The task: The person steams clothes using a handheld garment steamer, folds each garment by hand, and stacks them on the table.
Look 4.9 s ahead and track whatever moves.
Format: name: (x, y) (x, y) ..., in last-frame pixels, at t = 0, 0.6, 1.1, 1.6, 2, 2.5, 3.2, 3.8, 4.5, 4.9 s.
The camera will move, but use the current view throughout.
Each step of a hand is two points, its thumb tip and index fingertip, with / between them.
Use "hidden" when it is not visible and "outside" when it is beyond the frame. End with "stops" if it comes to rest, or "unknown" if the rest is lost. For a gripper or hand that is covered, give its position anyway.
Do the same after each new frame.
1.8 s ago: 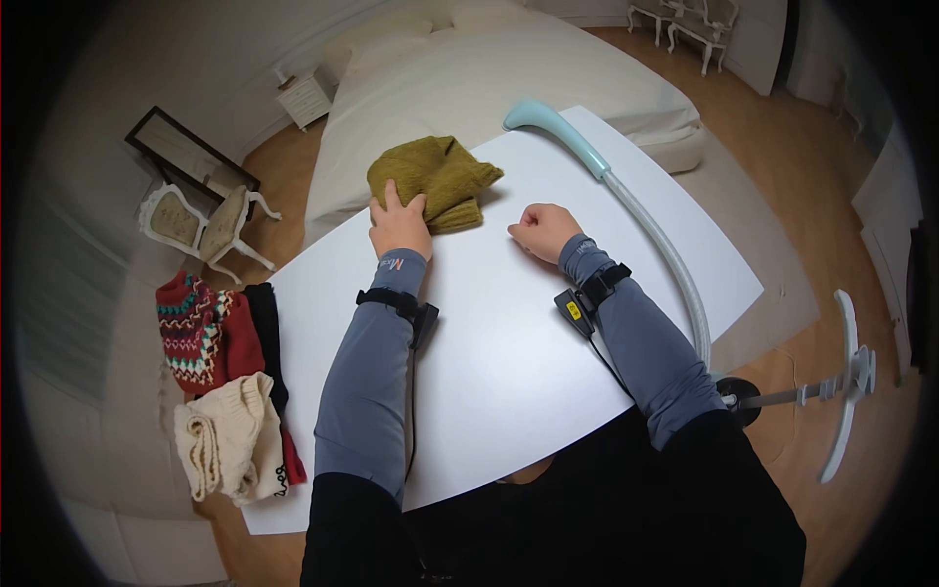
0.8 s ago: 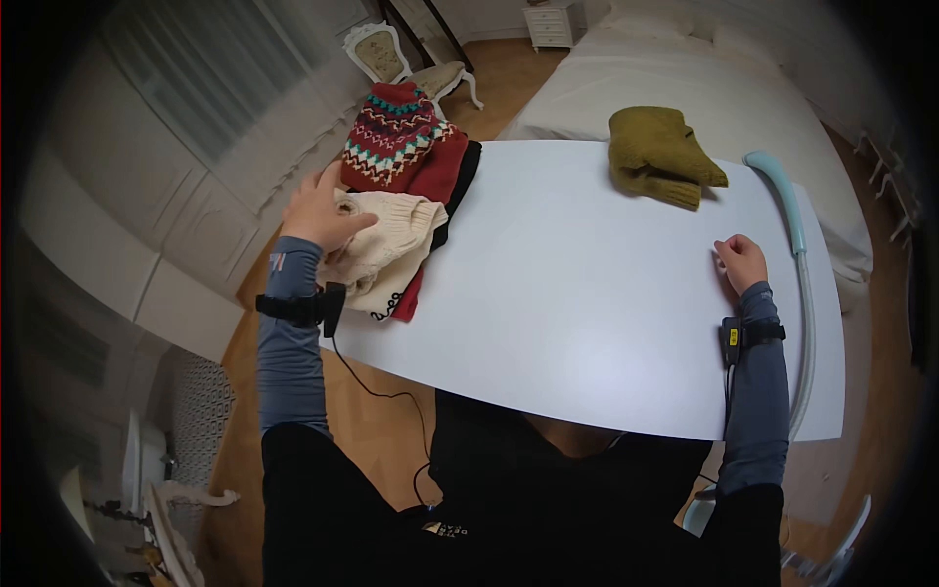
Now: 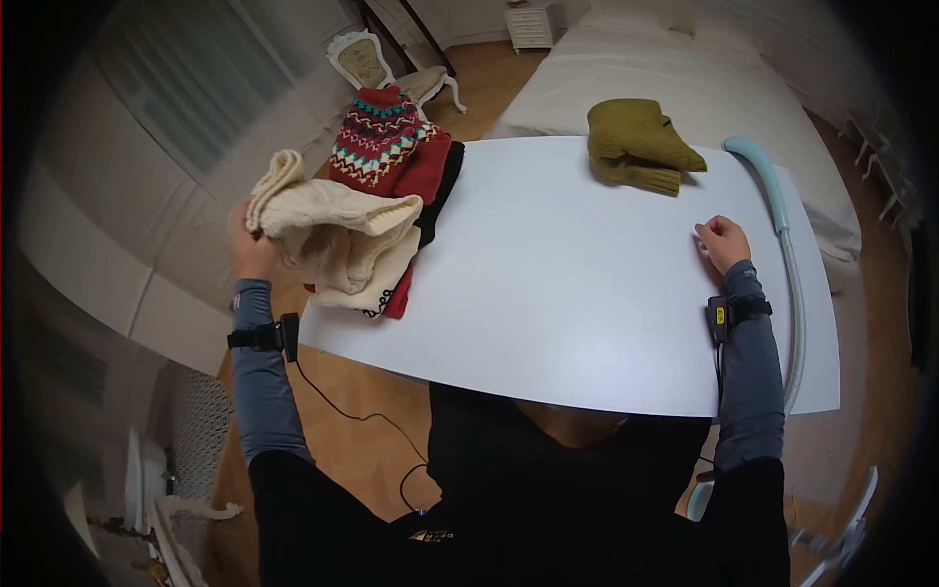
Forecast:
cream cable-knit sweater: (340, 232) (546, 192) (613, 268) (621, 290) (619, 288) (612, 296) (607, 300) (616, 298) (608, 287) (608, 292)
left hand: (271, 215)/(258, 197) (456, 102)/(455, 84) (509, 241)/(514, 226) (479, 266)/(474, 240) (503, 239)/(505, 226) (500, 231)/(512, 211) (487, 204)/(477, 194) (557, 300)/(595, 261) (524, 215)/(515, 198) (504, 234)/(495, 216)
right hand: (699, 226)/(705, 237) (699, 222)/(702, 236) (691, 240)/(693, 240) (717, 241)/(720, 256) (715, 269)/(715, 262) (705, 244)/(711, 242) (722, 235)/(726, 235) (722, 237)/(727, 237) (725, 236)/(732, 234) (723, 291)/(738, 251)

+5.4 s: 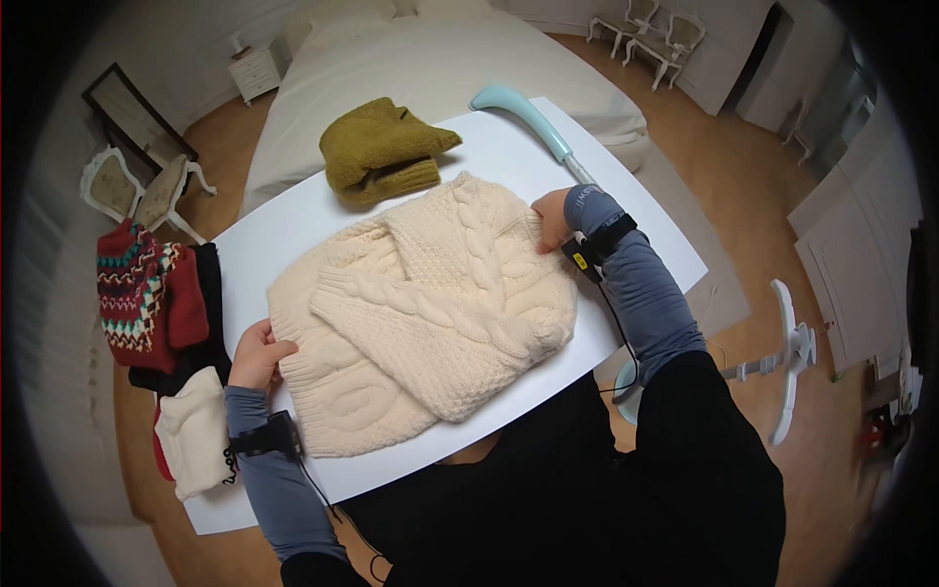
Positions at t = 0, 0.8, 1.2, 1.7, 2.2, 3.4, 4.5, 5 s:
light blue handheld garment steamer: (525, 112) (516, 108) (521, 74) (475, 97) (395, 209) (536, 176) (382, 387) (476, 299)
left hand: (293, 343)/(293, 322) (286, 328)/(287, 332) (292, 366)/(288, 366) (276, 324)/(279, 330) (270, 321)/(273, 321) stops
right hand: (543, 255)/(543, 228) (537, 148)/(556, 143) (544, 134)/(558, 131) (550, 154)/(553, 140) (469, 204)/(470, 181) (614, 202)/(617, 182) (477, 358)/(455, 321) (590, 294)/(580, 259)

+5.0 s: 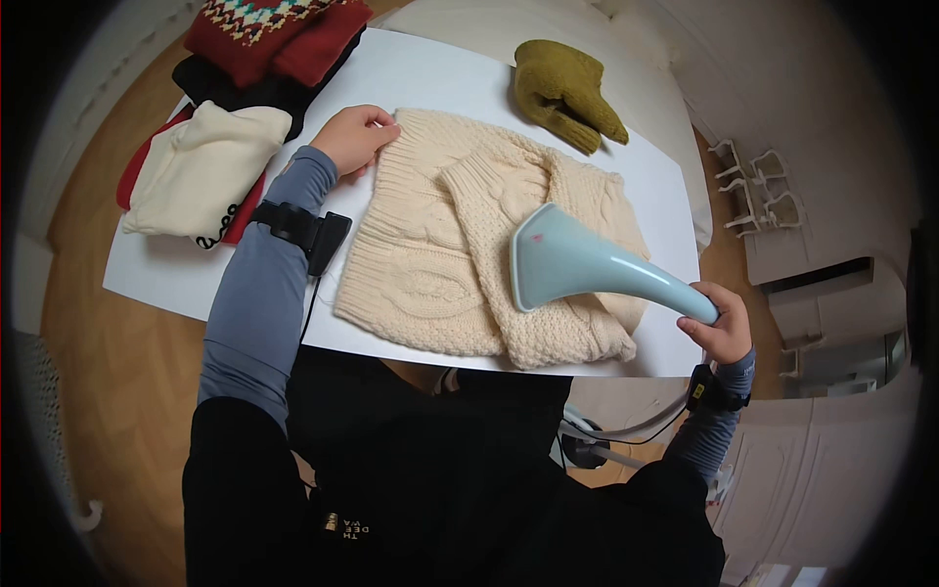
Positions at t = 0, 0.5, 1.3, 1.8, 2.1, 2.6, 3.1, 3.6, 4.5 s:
cream cable-knit sweater: (489, 239) (489, 239) (489, 239) (489, 239) (489, 239) (489, 239) (489, 239) (489, 239) (511, 250)
light blue handheld garment steamer: (599, 266) (668, 256) (676, 215) (679, 185) (677, 172) stops
right hand: (679, 326)/(685, 299) (700, 327)/(706, 315) (674, 276)/(683, 280) (672, 231)/(686, 229) (671, 216)/(683, 216) (670, 206)/(682, 208) (668, 202)/(683, 200) (673, 222)/(684, 209) (600, 380)/(579, 337)

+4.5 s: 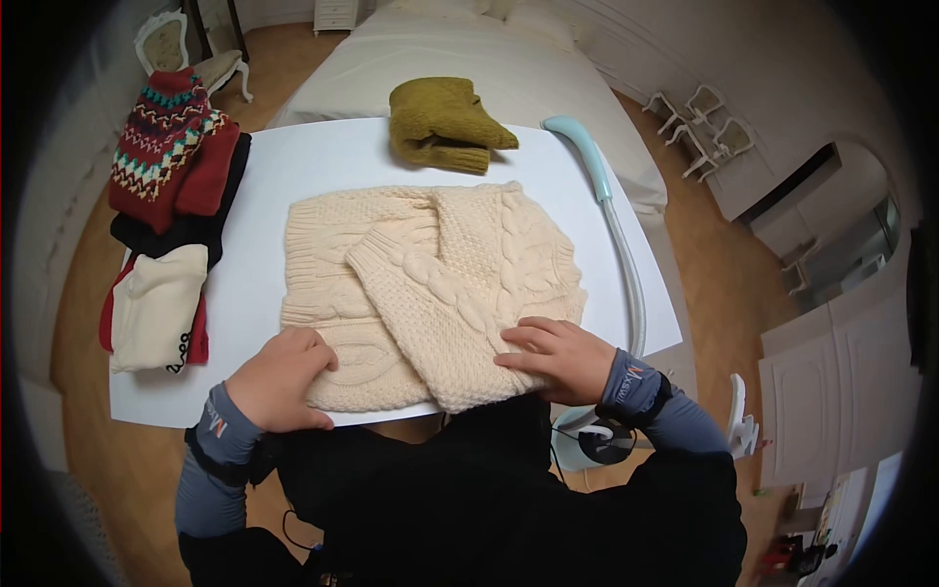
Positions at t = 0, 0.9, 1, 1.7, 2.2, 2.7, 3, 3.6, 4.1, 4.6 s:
cream cable-knit sweater: (431, 293) (455, 307) (451, 303) (462, 278) (453, 287) stops
light blue handheld garment steamer: (584, 147) (584, 147) (584, 147) (584, 147) (581, 141) (605, 118) (617, 120) (499, 231) (393, 293) (542, 249)
left hand: (331, 418)/(330, 374) (308, 282)/(311, 288) (306, 275)/(296, 280) (312, 224)/(311, 231) (302, 240)/(305, 244) stops
right hand: (546, 391)/(499, 359) (556, 243)/(551, 224) (544, 249)/(548, 228) (569, 230)/(575, 222) (581, 180)/(606, 174) (605, 171)/(611, 173) (638, 196)/(640, 187) (598, 258)/(589, 223) (499, 294)/(473, 251) (633, 299)/(631, 262)

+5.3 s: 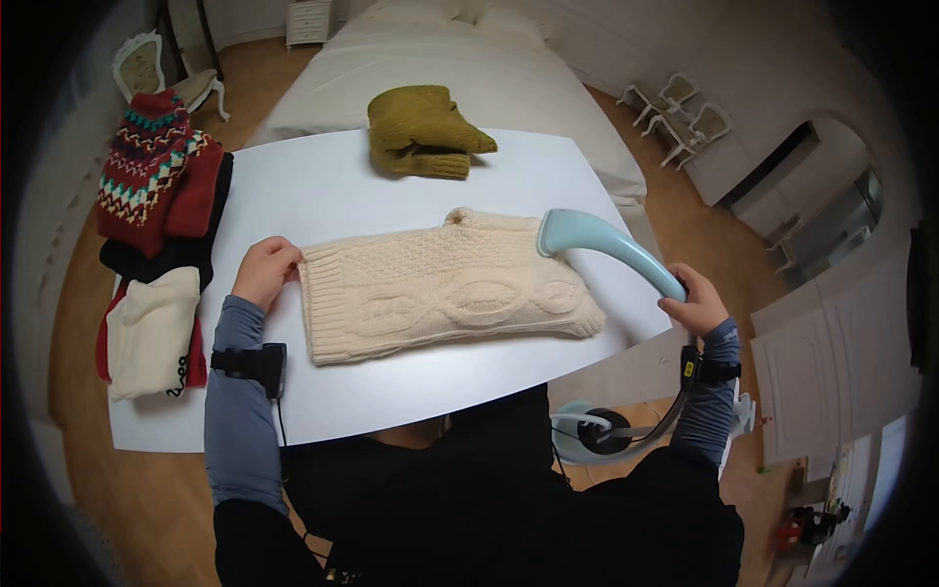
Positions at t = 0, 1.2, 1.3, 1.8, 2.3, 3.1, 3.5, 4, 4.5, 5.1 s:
cream cable-knit sweater: (449, 288) (449, 288) (449, 288) (461, 288) (468, 285) (464, 298) (443, 286) (431, 286) (411, 292) (398, 287)
light blue handheld garment steamer: (606, 244) (584, 218) (584, 219) (599, 220) (599, 220) (599, 220) (599, 220) (596, 228) (422, 255) (430, 262)
left hand: (297, 252)/(299, 259) (301, 259)/(301, 253) (304, 260)/(302, 250) (299, 294)/(331, 261) (337, 301)/(349, 284) (310, 241)/(332, 242) (309, 244)/(318, 254) (313, 260)/(318, 264) (308, 256)/(312, 262) (302, 252)/(306, 259)
right hand: (665, 303)/(666, 275) (605, 281)/(623, 246) (605, 286)/(621, 249) (584, 337)/(581, 282) (591, 304)/(583, 285) (594, 265)/(584, 259) (603, 276)/(625, 239) (626, 297)/(640, 264) (552, 293)/(538, 246) (559, 302)/(544, 255)

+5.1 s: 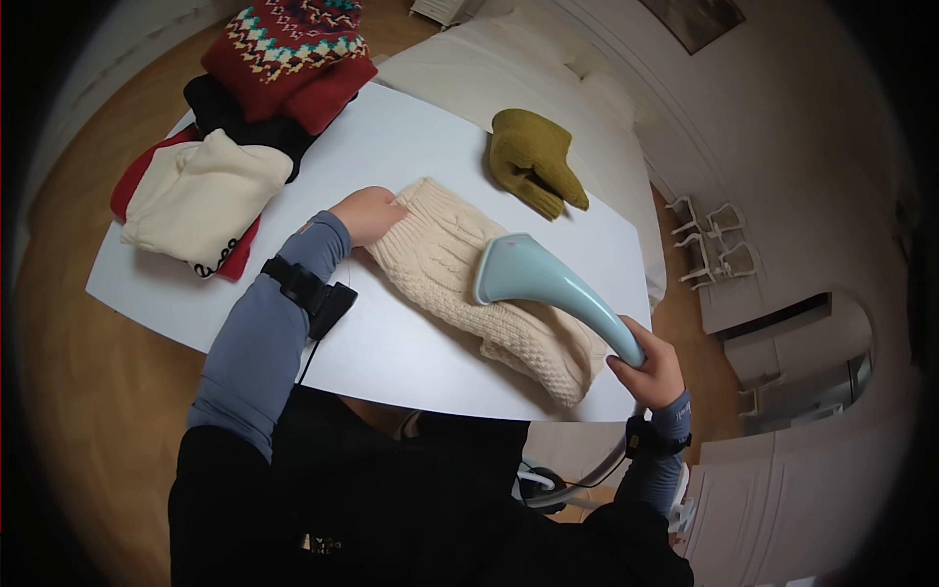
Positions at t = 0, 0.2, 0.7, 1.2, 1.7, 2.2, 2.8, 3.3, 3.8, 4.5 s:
cream cable-knit sweater: (469, 286) (486, 287) (490, 291) (488, 292) (488, 295) (488, 295) (482, 298) (481, 295) (467, 260) (506, 283)
light blue handheld garment steamer: (555, 285) (612, 317) (645, 350) (627, 290) (627, 244) (624, 219) (621, 218) (626, 230) stops
left hand: (404, 209)/(396, 216) (401, 209)/(395, 216) (399, 207)/(396, 218) (401, 209)/(398, 220) (403, 209)/(399, 220) (403, 209)/(399, 220) (401, 209)/(400, 219) (405, 206)/(404, 217) (431, 104)/(437, 119) (581, 288)/(562, 284)
right hand: (614, 360)/(618, 319) (646, 395)/(656, 358) (653, 416)/(666, 390) (619, 351)/(638, 334) (620, 293)/(638, 282) (618, 261)/(632, 254) (617, 256)/(631, 247) (602, 268)/(603, 246) (525, 330)/(513, 287) (561, 257)/(546, 251)

